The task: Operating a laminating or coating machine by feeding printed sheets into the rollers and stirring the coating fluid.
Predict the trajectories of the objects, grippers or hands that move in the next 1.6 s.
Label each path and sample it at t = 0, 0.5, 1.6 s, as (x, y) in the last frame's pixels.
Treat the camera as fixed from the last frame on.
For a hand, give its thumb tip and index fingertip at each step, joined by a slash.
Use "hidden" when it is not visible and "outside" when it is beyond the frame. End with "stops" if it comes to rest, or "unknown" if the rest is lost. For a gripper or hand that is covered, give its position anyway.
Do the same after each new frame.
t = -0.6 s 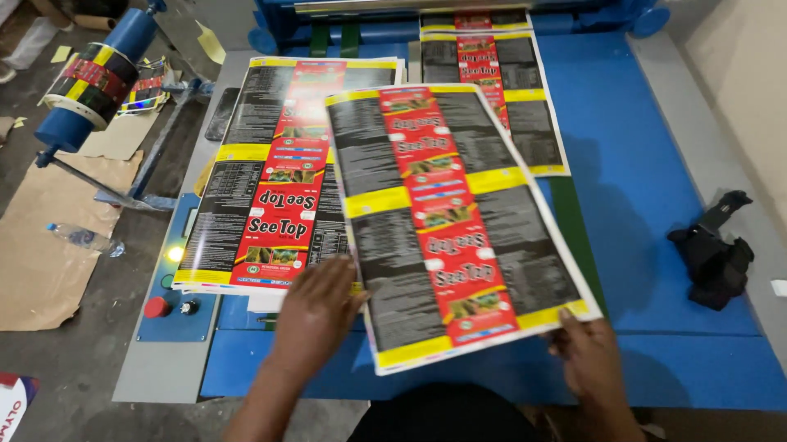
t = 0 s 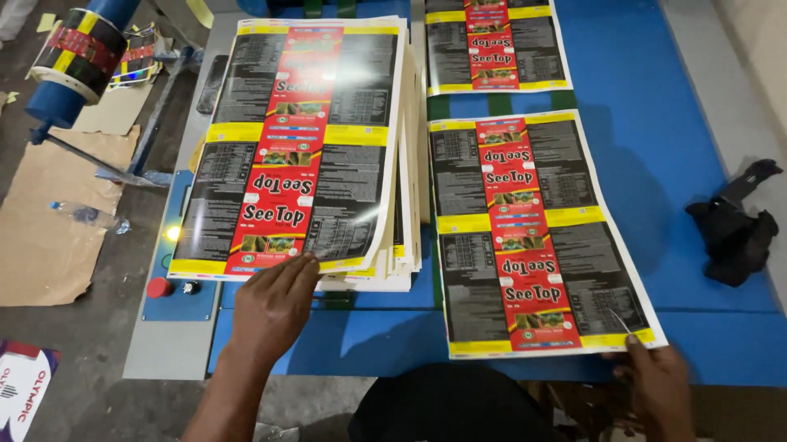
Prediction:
red, black and yellow SeeTop printed sheet: (518, 221) (500, 145) (477, 37)
red, black and yellow SeeTop printed sheet: (293, 135) (291, 149) (527, 193)
left hand: (310, 278)/(312, 263) (299, 296)/(308, 276) (316, 278)/(312, 244)
right hand: (630, 339)/(624, 333) (585, 231)/(578, 231) (639, 331)/(641, 318)

